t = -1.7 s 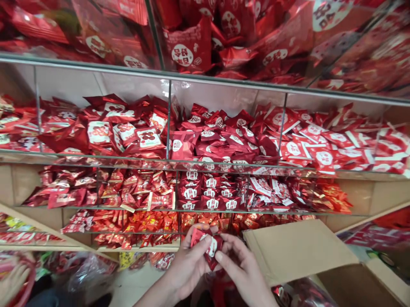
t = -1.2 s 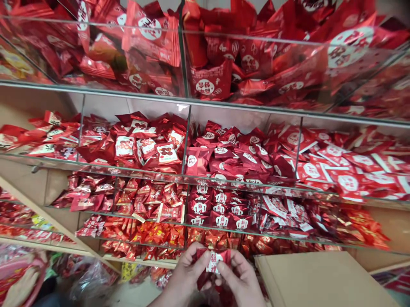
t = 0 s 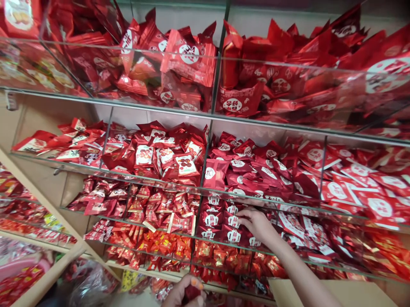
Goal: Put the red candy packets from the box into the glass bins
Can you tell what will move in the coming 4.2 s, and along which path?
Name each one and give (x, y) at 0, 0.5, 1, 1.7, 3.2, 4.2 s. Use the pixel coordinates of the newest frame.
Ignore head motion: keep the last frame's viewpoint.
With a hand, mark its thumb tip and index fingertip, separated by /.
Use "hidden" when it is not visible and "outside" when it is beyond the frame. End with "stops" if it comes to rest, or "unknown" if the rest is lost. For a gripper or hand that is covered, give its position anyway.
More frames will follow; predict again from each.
dark red candy packet with white label: hidden (203, 274) (221, 269) (221, 268) (251, 219) (253, 225)
right hand: (237, 219)/(234, 218) (234, 228)/(230, 223) (228, 258)/(232, 271) (227, 272)/(227, 264) (243, 208)/(241, 207) (244, 212)/(242, 210)

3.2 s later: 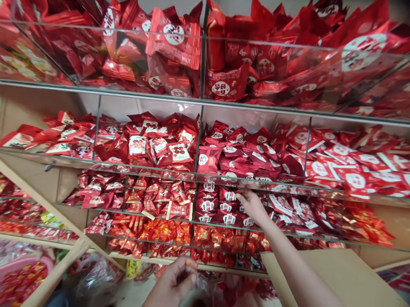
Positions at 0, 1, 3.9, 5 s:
dark red candy packet with white label: (244, 203) (246, 208) (253, 204) (253, 204)
dark red candy packet with white label: hidden hidden outside (241, 272)
red candy packet with round white logo: hidden hidden outside (261, 276)
left hand: (198, 274)/(199, 272) (238, 228)/(232, 198) outside/(278, 272) (255, 277)/(241, 250)
right hand: (237, 193)/(235, 193) (237, 197)/(236, 195) outside (270, 270)/(265, 259)

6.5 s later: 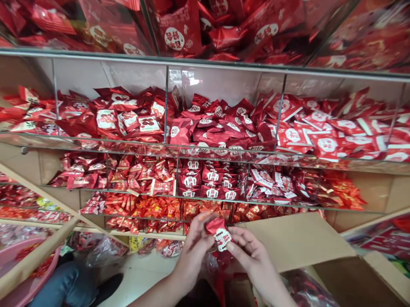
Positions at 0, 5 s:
left hand: (214, 238)/(214, 216) (237, 260)/(239, 257)
right hand: (231, 241)/(227, 230) (245, 286)/(233, 260)

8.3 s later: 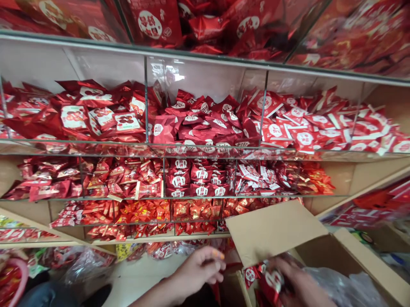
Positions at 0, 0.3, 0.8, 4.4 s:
dark red candy packet with white label: (273, 281) (230, 258) (196, 253) (167, 267)
dark red candy packet with white label: (269, 291) (238, 267) (225, 249) hidden
left hand: (224, 263)/(225, 259) (242, 268)/(238, 246) (204, 250)/(199, 241) (176, 270)/(176, 265)
right hand: (269, 286)/(261, 274) (238, 269)/(224, 241) (232, 244)/(234, 230) unknown

